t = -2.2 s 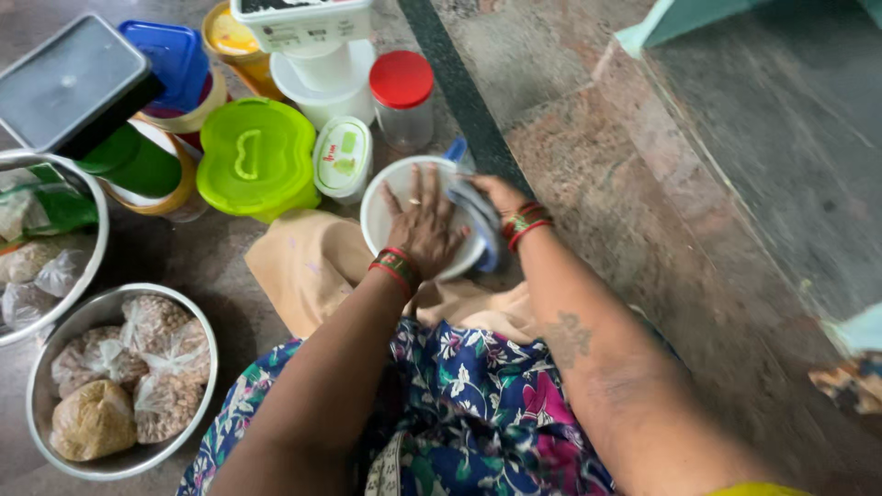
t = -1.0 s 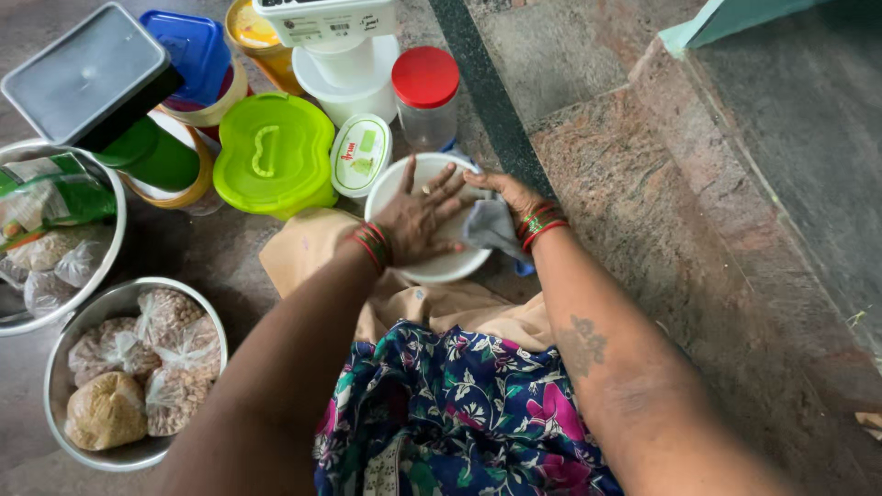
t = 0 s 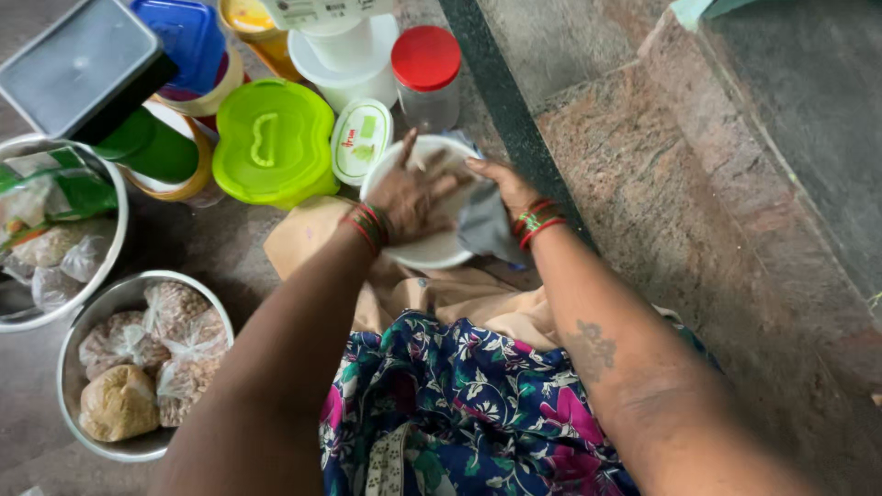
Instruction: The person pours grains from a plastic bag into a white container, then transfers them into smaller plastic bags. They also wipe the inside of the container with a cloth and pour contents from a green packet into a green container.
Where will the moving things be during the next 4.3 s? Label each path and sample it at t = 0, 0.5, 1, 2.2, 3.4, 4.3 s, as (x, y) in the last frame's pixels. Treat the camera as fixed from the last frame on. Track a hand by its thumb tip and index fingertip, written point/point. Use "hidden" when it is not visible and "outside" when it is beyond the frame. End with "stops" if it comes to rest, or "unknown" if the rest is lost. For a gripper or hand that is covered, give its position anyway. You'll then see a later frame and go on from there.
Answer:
white plastic tub with lid: (426, 204) (426, 206) (433, 220) (421, 209) (424, 215) (398, 210)
grey and blue cloth: (485, 223) (476, 240) (506, 229) (485, 226) (483, 229) (503, 221)
left hand: (451, 227)/(461, 184) (469, 207)/(458, 164) (462, 266)/(484, 222) (442, 221)/(458, 167) (418, 181)/(395, 139) (372, 178)/(337, 164)
right hand: (471, 163)/(458, 169) (478, 186)/(470, 183) (479, 160)/(459, 175) (473, 150)/(449, 165) (467, 179)/(452, 185) (464, 171)/(463, 164)

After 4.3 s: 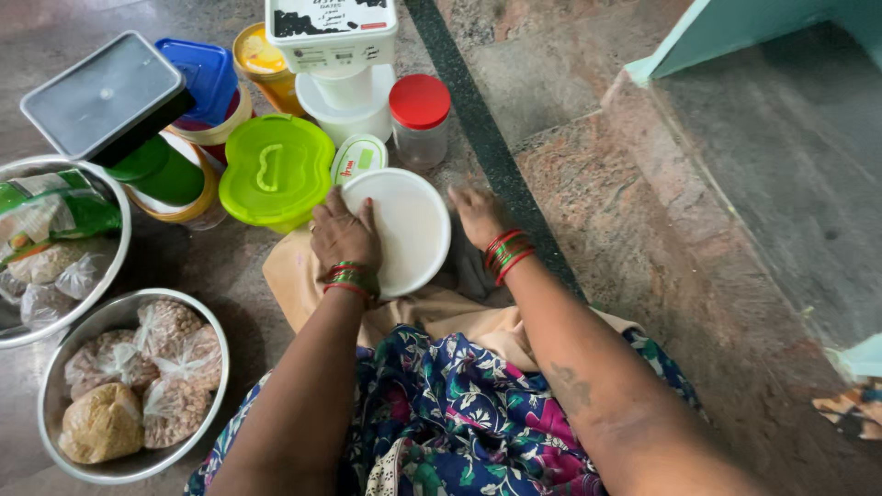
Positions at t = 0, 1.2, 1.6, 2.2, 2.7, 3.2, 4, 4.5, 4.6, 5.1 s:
white plastic tub with lid: (391, 233) (613, 129) (787, 174) (797, 153) (802, 123) stops
clear jar with red lid: (420, 120) (420, 120) (420, 120) (420, 120) (420, 120) (420, 120) (410, 117) (416, 189) (419, 216) (426, 228)
left hand: (368, 202)/(335, 187) (572, 134)/(551, 94) (751, 161)/(733, 110) (683, 193)/(678, 153) (575, 206)/(578, 181) (360, 450)/(382, 428) (418, 233)/(414, 228) (425, 237)/(384, 213) (438, 254)/(383, 205) (439, 270)/(393, 207)
right hand: (454, 199)/(453, 193) (675, 156)/(671, 134) (835, 210)/(836, 196) (771, 195)/(787, 185) (752, 185)/(786, 185) (653, 154)/(661, 138) (416, 132)/(426, 92) (419, 213)/(407, 147) (424, 242)/(408, 177) (421, 256)/(421, 192)

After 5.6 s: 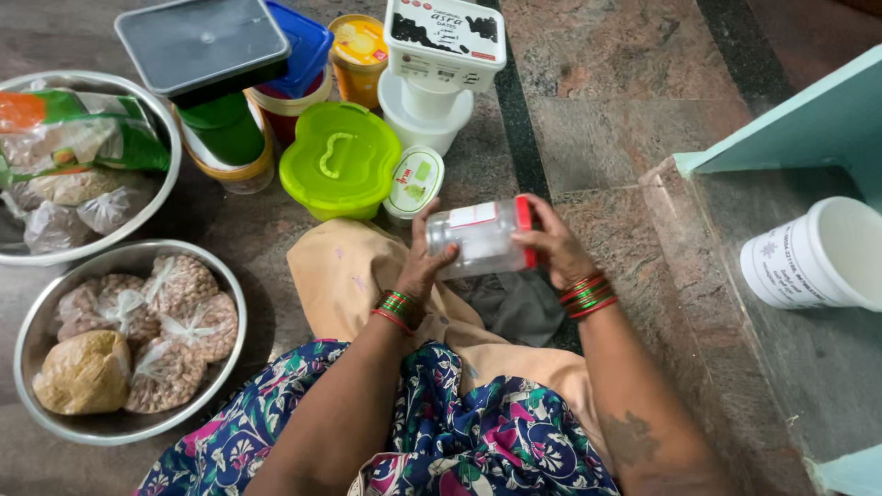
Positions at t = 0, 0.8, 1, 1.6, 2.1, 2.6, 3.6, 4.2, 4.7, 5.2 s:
clear jar with red lid: (480, 237) (491, 204) (513, 166) (521, 161) stops
lime green apple-shaped container: (340, 174) (340, 174) (340, 174) (357, 162) (461, 270) (447, 229) (465, 255) (457, 292) (448, 263) (438, 230)
lime green lid with handle: (339, 157) (339, 157) (339, 157) (357, 153) (464, 254) (449, 220) (469, 250) (472, 290) (551, 271) (598, 283)
left hand: (456, 247)/(432, 201) (428, 215)/(385, 191) (336, 189)/(275, 191) (309, 189)/(299, 163) (421, 238)/(413, 223) (419, 232)/(396, 208) (433, 246)/(422, 213) (445, 240)/(450, 226) (415, 231)/(408, 231) (375, 213)/(384, 216)
right hand: (523, 229)/(521, 195) (502, 197)/(527, 162) (500, 173)/(527, 124) (485, 168)/(498, 132) (503, 232)/(507, 235) (492, 220)/(491, 207) (515, 216)/(505, 201) (482, 264)/(463, 230) (599, 257)/(593, 227) (540, 272)/(536, 246)

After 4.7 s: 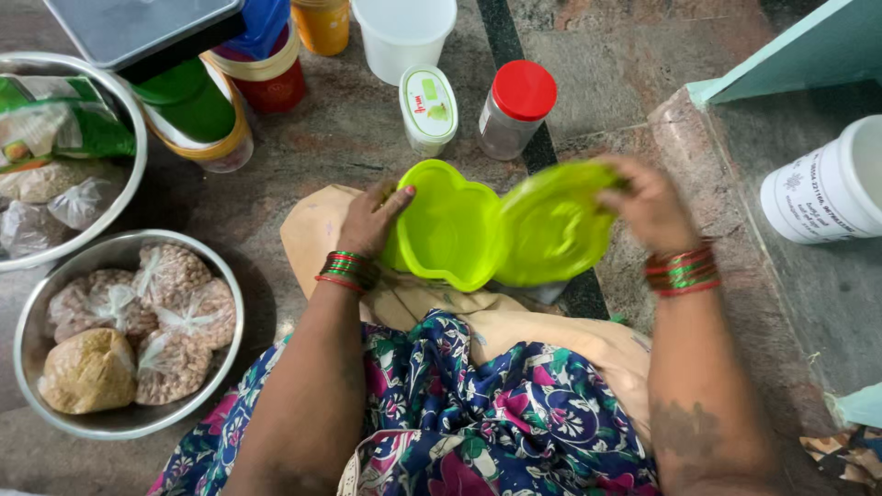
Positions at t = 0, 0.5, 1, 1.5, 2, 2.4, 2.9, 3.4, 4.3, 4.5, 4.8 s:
lime green apple-shaped container: (444, 226) (428, 192) (458, 199) (475, 203) stops
lime green lid with handle: (554, 223) (619, 227) stops
green and orange packet: (61, 121) (61, 121) (61, 121) (61, 121) outside (75, 116) (462, 243) (433, 161) (420, 136) (412, 134) (428, 138)
left hand: (403, 194)/(397, 196) (357, 180)/(368, 181) (405, 197)/(398, 179) (99, 159)/(50, 160) outside outside (453, 179)/(404, 138) (376, 191)/(376, 154) (382, 184)/(377, 153) (378, 184)/(372, 154) (398, 193)/(384, 159)
right hand: (605, 202)/(597, 170) (545, 224)/(537, 198) (550, 275)/(544, 258) (541, 260)/(543, 248) (552, 249)/(549, 229) (578, 192)/(581, 162) (473, 226)/(460, 210) (460, 121)/(464, 114) (567, 129)/(576, 76) (547, 161)/(546, 144) (463, 203)/(453, 165)

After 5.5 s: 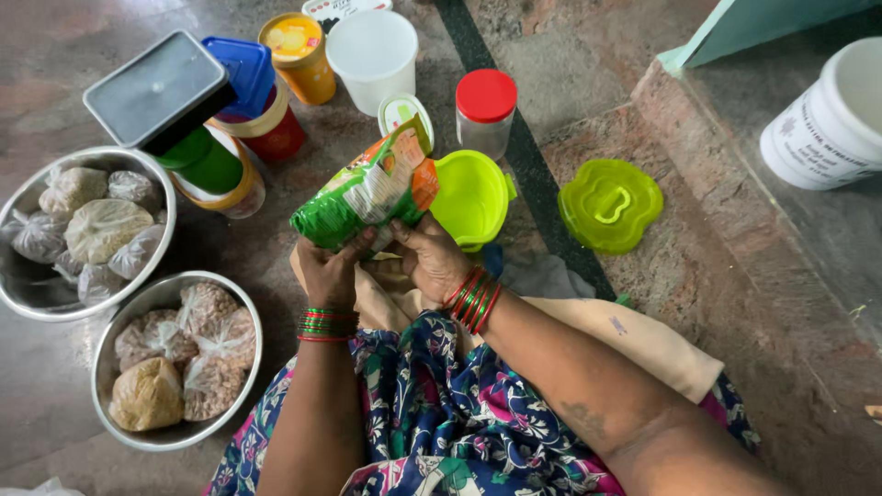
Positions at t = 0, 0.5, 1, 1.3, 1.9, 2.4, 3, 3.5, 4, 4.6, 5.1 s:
green and orange packet: (369, 189) (368, 193) (359, 195) (366, 197) (369, 196) (372, 180) (364, 179) (364, 172) (374, 165) (379, 163) (384, 164)
left hand: (371, 231)/(356, 213) (364, 233)/(345, 208) (359, 231)/(339, 211) (366, 232)/(350, 209) (363, 227)/(343, 204) (365, 207)/(329, 177) (345, 203)/(311, 171) (343, 198)/(306, 164) (350, 192)/(306, 153) (352, 192)/(314, 157) (359, 191)/(323, 159)
right hand: (397, 224)/(389, 203) (395, 231)/(395, 200) (466, 160)/(464, 150) (434, 175)/(421, 155) (439, 163)/(437, 166) (443, 152)/(439, 155) (437, 154)/(432, 155) (437, 145)/(434, 146) (445, 141)/(440, 142) (448, 145)/(442, 143) (452, 146)/(446, 147)

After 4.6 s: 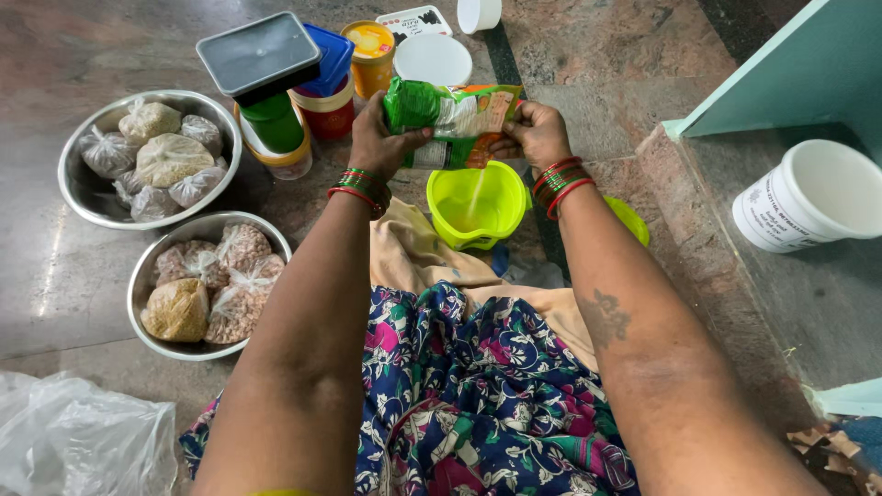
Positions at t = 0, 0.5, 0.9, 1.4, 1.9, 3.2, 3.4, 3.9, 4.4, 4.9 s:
left hand: (428, 134)/(406, 100) (432, 136)/(410, 104) (433, 138)/(413, 104) (435, 138)/(415, 105) (437, 137)/(417, 104) (441, 141)/(421, 110) (440, 143)/(421, 110) (440, 143)/(421, 111) (441, 142)/(420, 107) (437, 147)/(417, 118)
right hand: (506, 123)/(501, 120) (507, 126)/(502, 125) (508, 128)/(502, 127) (509, 130)/(504, 130) (510, 128)/(506, 128) (510, 134)/(507, 133) stops

